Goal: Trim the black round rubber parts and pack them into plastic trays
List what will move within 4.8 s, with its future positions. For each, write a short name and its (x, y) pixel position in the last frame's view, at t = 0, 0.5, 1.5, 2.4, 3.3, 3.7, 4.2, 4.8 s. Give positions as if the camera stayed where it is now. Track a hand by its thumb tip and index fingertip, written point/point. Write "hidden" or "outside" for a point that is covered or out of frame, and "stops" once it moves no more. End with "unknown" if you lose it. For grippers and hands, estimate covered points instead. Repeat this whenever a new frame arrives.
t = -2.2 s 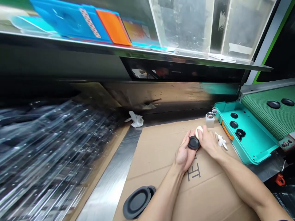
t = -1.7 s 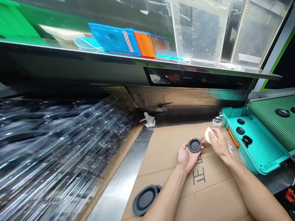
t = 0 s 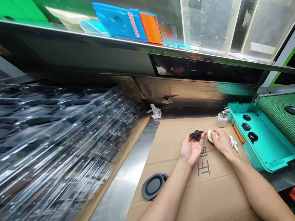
black round rubber part: (196, 134) (200, 136) (206, 145) (202, 142) (201, 139) (203, 141) (196, 137) (198, 135)
cream half-round sponge: (211, 136) (216, 141) (216, 141) (216, 141) (216, 141) (216, 141) (216, 141) (203, 133)
small white cloth: (234, 143) (228, 138) hidden (212, 138) (201, 141) (206, 136) (221, 132) (229, 143)
left hand: (190, 132)/(201, 128) (194, 131)/(204, 130) (204, 134)/(211, 147) (198, 134)/(208, 139) (198, 133)/(206, 137) (199, 134)/(208, 135) (190, 132)/(200, 130) (198, 132)/(204, 127)
right hand: (212, 133)/(212, 132) (228, 136)/(230, 136) (208, 137)/(207, 139) (211, 135)/(208, 137) (202, 141)/(201, 144) (205, 140)/(204, 142) (221, 133)/(219, 135) (201, 140)/(198, 136)

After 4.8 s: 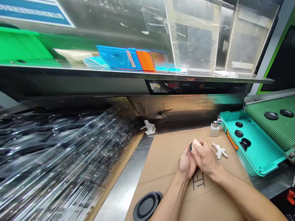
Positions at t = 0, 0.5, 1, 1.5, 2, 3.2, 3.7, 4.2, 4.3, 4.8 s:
black round rubber part: (191, 147) (194, 147) (198, 151) (196, 150) (196, 144) (145, 207) hidden hidden hidden (151, 202)
black round rubber part: (271, 115) (271, 115) (271, 115) (271, 115) (271, 115) (271, 115) (271, 115) (268, 116) (256, 118) (197, 149)
cream half-round sponge: (196, 144) (205, 142) (203, 144) (202, 144) (186, 157) (203, 154) (208, 153) (208, 147) (208, 146) (207, 138)
left hand: (191, 144)/(197, 139) (196, 144)/(195, 139) (206, 152)/(189, 136) (204, 151)/(193, 136) (188, 141)/(195, 137) (160, 202)/(151, 189) unknown
right hand: (194, 152)/(192, 148) (203, 146)/(203, 145) (202, 153)/(199, 147) (202, 150)/(200, 145) (194, 157)/(193, 150) (196, 158)/(196, 153) (193, 159)/(195, 155) unknown

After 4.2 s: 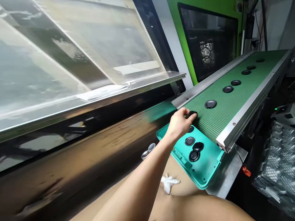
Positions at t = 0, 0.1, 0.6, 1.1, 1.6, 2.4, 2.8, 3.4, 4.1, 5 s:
black round rubber part: (191, 115) (173, 128) (127, 206) (124, 209) (127, 206) (132, 200) (129, 209) (115, 213) (131, 204) (124, 206)
cream half-round sponge: (127, 206) (126, 205) (122, 201) (121, 197) (120, 201) (128, 189) (123, 206) (159, 177) stops
small white cloth: (169, 182) (169, 182) (169, 182) (169, 182) (169, 182) (169, 182) (169, 182) (155, 171) (137, 158) (109, 215)
left hand: (197, 113)/(192, 115) (177, 123)/(173, 128) (117, 207)/(127, 191) (117, 209)/(128, 192) (118, 204)/(126, 190) (122, 203)/(130, 187) (126, 200)/(135, 186) (101, 217)/(114, 200) (118, 201)/(134, 186) (120, 202)/(129, 189)

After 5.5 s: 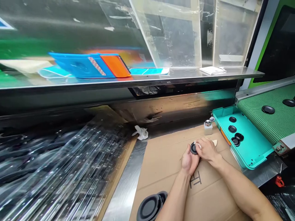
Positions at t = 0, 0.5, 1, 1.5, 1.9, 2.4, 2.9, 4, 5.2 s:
small white cloth: (196, 144) (198, 142) (198, 147) (200, 153) (200, 157) (199, 157) (199, 157) (197, 150) (197, 155)
left hand: (189, 145)/(196, 141) (190, 145)/(196, 140) (191, 144)/(198, 144) (191, 144)/(200, 149) (193, 144)/(200, 153) (192, 144)/(201, 148) (193, 144)/(202, 148) (189, 146)/(195, 145) (191, 146)/(197, 142)
right hand: (197, 146)/(196, 147) (198, 145)/(198, 145) (196, 147)/(196, 146) (198, 146)/(197, 146) (197, 147)/(197, 148) (198, 145)/(198, 147) (198, 145)/(198, 147) (198, 150)/(198, 153) (195, 147)/(193, 149)

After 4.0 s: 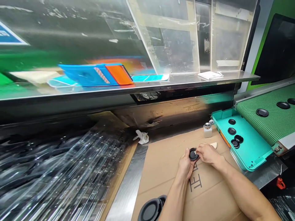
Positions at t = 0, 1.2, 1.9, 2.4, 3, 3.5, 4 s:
black round rubber part: (194, 154) (195, 150) (191, 151) (187, 150) (189, 150) stops
cream half-round sponge: (213, 145) (213, 145) (213, 145) (209, 146) (195, 144) (202, 145) (198, 146)
small white cloth: (196, 152) (196, 158) (190, 156) (210, 167) stops
left hand: (189, 149)/(195, 148) (191, 149)/(197, 144) (188, 150)/(194, 144) (180, 151)/(187, 144) (185, 148)/(191, 142) (195, 148)/(181, 141) (198, 150)/(182, 141)
right hand: (198, 153)/(198, 155) (194, 150)/(192, 151) (194, 156)/(192, 157) (212, 145)/(209, 144) (189, 156)/(189, 150) (201, 147)/(202, 144) (202, 148)/(201, 144)

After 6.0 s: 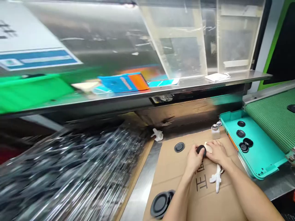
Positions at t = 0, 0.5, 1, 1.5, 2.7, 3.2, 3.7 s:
black round rubber part: (160, 204) (160, 204) (167, 201) (159, 199) (146, 208) (154, 201) (136, 204)
black round rubber part: (179, 147) (182, 147) (163, 205) hidden hidden hidden hidden
black round rubber part: (222, 144) (201, 158) stops
black round rubber part: (169, 202) (169, 202) (171, 199) (159, 201) (143, 210) (156, 202) (159, 203)
black round rubber part: (171, 195) (171, 195) (174, 198) (160, 200) (163, 202) stops

